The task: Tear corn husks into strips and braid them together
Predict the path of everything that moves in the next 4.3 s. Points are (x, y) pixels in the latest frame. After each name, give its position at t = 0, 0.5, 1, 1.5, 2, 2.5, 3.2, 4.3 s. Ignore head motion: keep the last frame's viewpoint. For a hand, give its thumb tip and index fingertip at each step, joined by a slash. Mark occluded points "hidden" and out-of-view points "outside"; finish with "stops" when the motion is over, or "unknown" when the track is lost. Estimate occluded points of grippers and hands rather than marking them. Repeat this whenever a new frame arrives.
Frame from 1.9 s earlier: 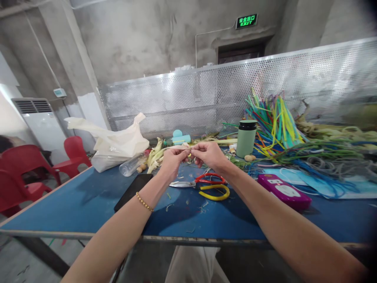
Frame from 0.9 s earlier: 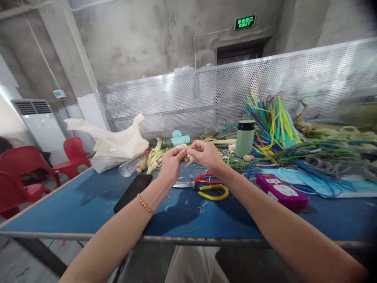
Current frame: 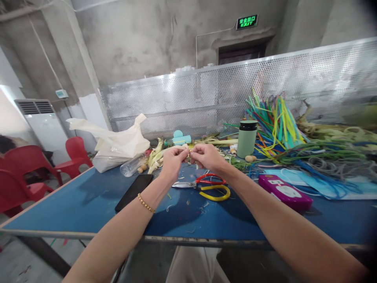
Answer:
pale corn husk strips: (188, 152) (195, 159) (198, 157) (194, 153) (186, 154) (186, 153) (188, 157) (194, 155)
left hand: (191, 150)/(189, 154) (200, 168)/(200, 170) (201, 168)/(198, 170) (200, 159)/(194, 168) (185, 152)/(186, 156) (189, 151)/(187, 157) (189, 155)/(186, 163) (198, 158)/(196, 164)
right hand: (190, 155)/(192, 159) (190, 151)/(192, 159) (193, 150)/(190, 145) (192, 144)/(195, 146) (190, 152)/(190, 154) (187, 150)/(187, 150) (193, 147)/(193, 147) (193, 142)/(194, 145)

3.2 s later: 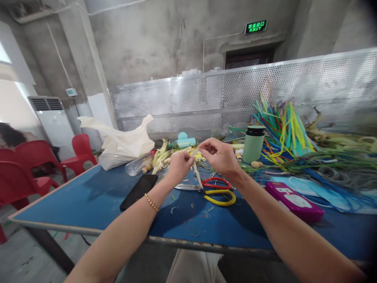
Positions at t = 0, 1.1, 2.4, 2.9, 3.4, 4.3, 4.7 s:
pale corn husk strips: (194, 160) (201, 157) (195, 158) (194, 156) (194, 155) (197, 155) (189, 150)
left hand: (194, 157)/(192, 165) (205, 161)/(202, 167) (195, 155)/(195, 160) (195, 155)/(195, 157) (196, 149)/(196, 154) (200, 154)/(199, 154) (189, 146)/(188, 147)
right hand: (200, 150)/(200, 150) (200, 145)/(201, 148) (197, 153)/(194, 155) (197, 155)/(190, 152) (197, 155)/(190, 153) (206, 149)/(194, 152) (210, 146)/(206, 147)

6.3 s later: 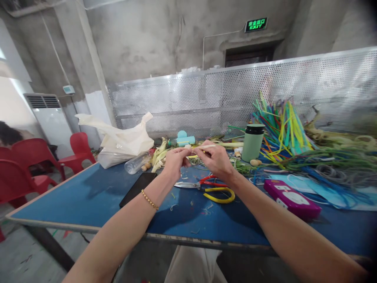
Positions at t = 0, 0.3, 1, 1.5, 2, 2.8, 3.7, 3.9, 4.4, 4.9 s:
left hand: (193, 150)/(193, 152) (192, 150)/(191, 152) (193, 148)/(192, 149) (194, 148)/(190, 152) (196, 147)/(194, 151) (199, 151)/(197, 157) (198, 154)/(196, 158) (195, 153)/(194, 156) (197, 155)/(194, 158) (196, 157)/(193, 160)
right hand: (196, 150)/(193, 155) (196, 150)/(193, 155) (198, 156)/(192, 152) (194, 154)/(194, 156) (195, 150)/(195, 153) (197, 150)/(197, 151) (197, 151)/(196, 153) (197, 152)/(198, 161) (196, 154)/(200, 161) (196, 156)/(195, 159)

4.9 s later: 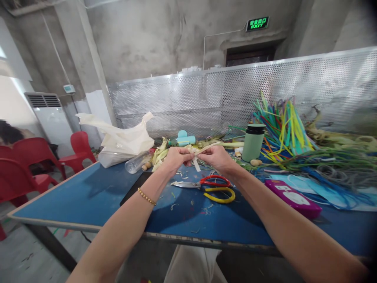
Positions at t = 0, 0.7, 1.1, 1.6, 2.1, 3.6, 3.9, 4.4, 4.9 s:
left hand: (196, 157)/(194, 159) (191, 155)/(188, 157) (191, 156)/(189, 158) (192, 156)/(190, 155) (195, 161)/(192, 164) (201, 164)/(196, 166) (197, 162)/(193, 164) (193, 160)/(187, 161) (196, 160)/(190, 162)
right hand: (196, 156)/(196, 159) (199, 157)/(195, 155) (200, 154)/(196, 154) (196, 158)/(191, 156) (196, 154)/(199, 157) (198, 159)/(202, 159) (197, 158)/(198, 157) (211, 150)/(204, 151) (200, 149)/(199, 155)

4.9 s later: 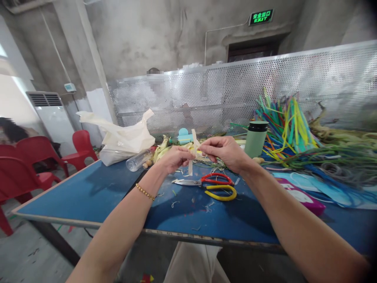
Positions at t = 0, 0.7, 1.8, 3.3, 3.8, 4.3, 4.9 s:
right hand: (201, 147)/(201, 152) (203, 151)/(204, 154) (202, 153)/(202, 156) (202, 154)/(204, 158) (201, 156)/(201, 160) (200, 155)/(201, 159) (202, 154)/(200, 155)

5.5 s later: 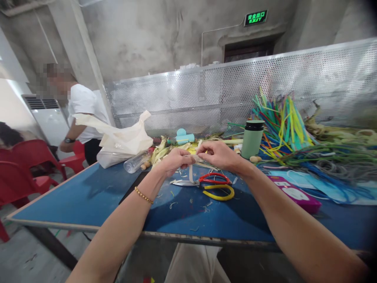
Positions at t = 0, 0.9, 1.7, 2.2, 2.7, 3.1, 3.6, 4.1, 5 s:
pale corn husk strips: (194, 158) (190, 145) (190, 144) (188, 145) (188, 144) (201, 156) (199, 154) (198, 155) (194, 149)
left hand: (196, 162)/(190, 164) (192, 147)/(188, 154) (196, 145)/(194, 150) (192, 143)/(191, 147) (191, 144)/(189, 147) (206, 160)/(202, 165) (204, 158)/(198, 163) (204, 160)/(199, 164) (198, 151)/(194, 153)
right hand: (201, 155)/(199, 158) (196, 150)/(199, 157) (186, 156)/(191, 162) (185, 164)/(186, 167) (212, 141)/(209, 139) (199, 147)/(201, 152) (199, 148)/(201, 155) (200, 153)/(198, 155) (197, 156)/(202, 162)

